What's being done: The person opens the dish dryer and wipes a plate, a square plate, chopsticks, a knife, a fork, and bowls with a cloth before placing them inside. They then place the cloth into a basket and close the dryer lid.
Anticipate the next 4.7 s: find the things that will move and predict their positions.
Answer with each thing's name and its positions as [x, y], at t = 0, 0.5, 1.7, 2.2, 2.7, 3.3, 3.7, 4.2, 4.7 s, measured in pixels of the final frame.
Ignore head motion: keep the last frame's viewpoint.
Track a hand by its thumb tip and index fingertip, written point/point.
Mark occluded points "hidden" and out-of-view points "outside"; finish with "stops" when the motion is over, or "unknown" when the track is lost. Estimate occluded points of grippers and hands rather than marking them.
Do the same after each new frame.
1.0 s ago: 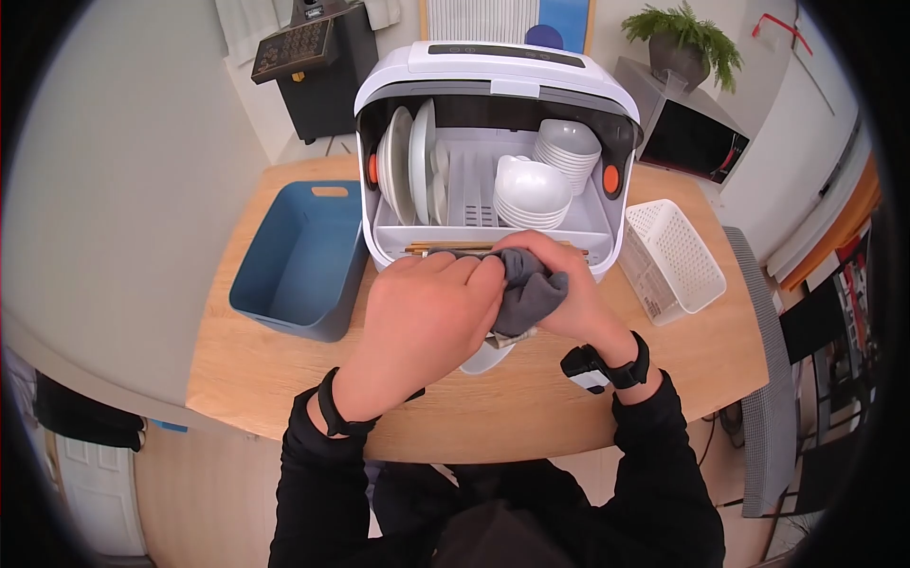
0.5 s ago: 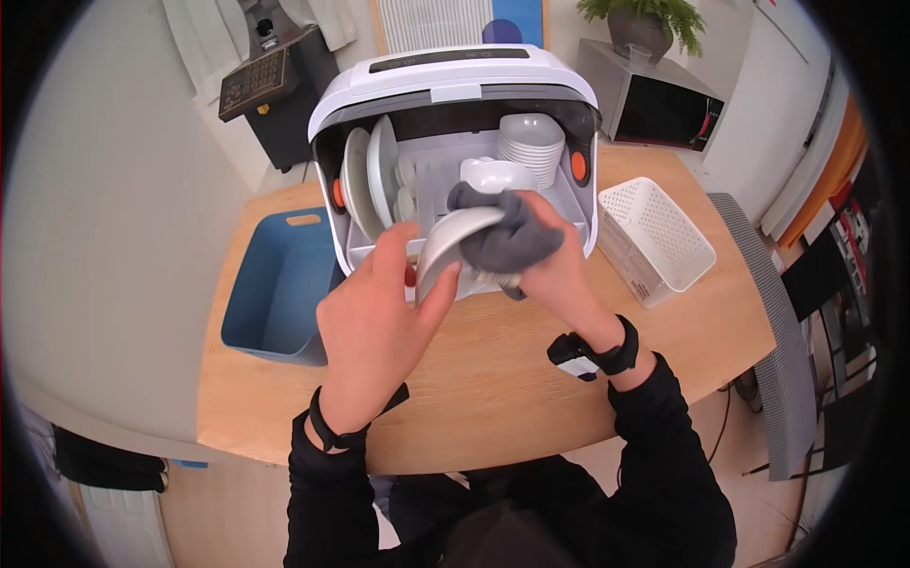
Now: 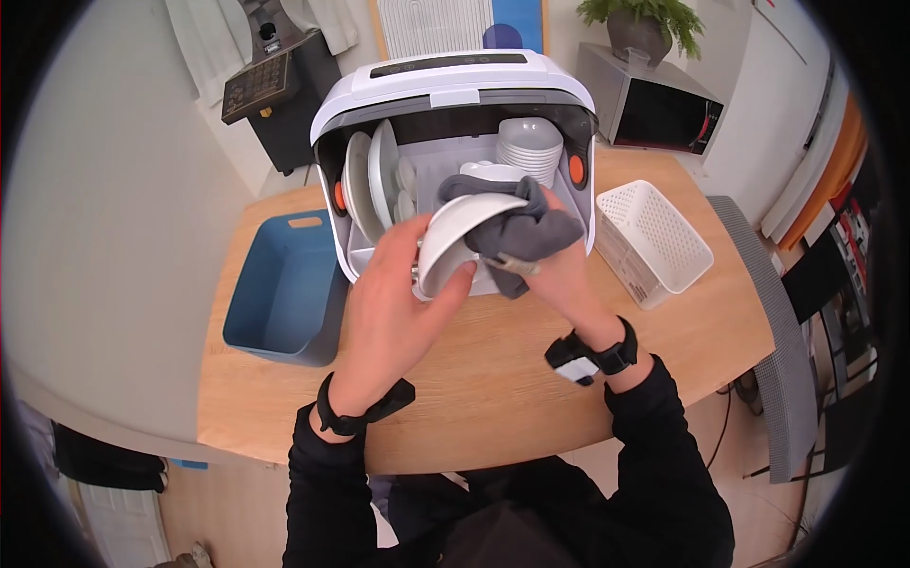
white bowl: [458, 243] [463, 244] [480, 247] [455, 205] [488, 215] [494, 182] stops
gray cloth: [520, 231] [535, 224] [544, 244] [533, 214] [551, 196] [585, 198] [574, 206] [597, 238] [658, 243]
left hand: [461, 264]/[440, 227] [469, 289]/[431, 244] [506, 299]/[445, 258] [490, 268]/[428, 230] [453, 212]/[441, 207] [455, 171]/[447, 181] [465, 177]/[452, 184] [418, 127]/[413, 119] [433, 117]/[425, 95]
right hand: [493, 244]/[503, 198] [509, 235]/[520, 194] [490, 271]/[498, 209] [516, 217]/[518, 185] [530, 206]/[543, 166] [572, 206]/[576, 179] [567, 222]/[574, 192] [605, 254]/[610, 209] [658, 229]/[665, 213]

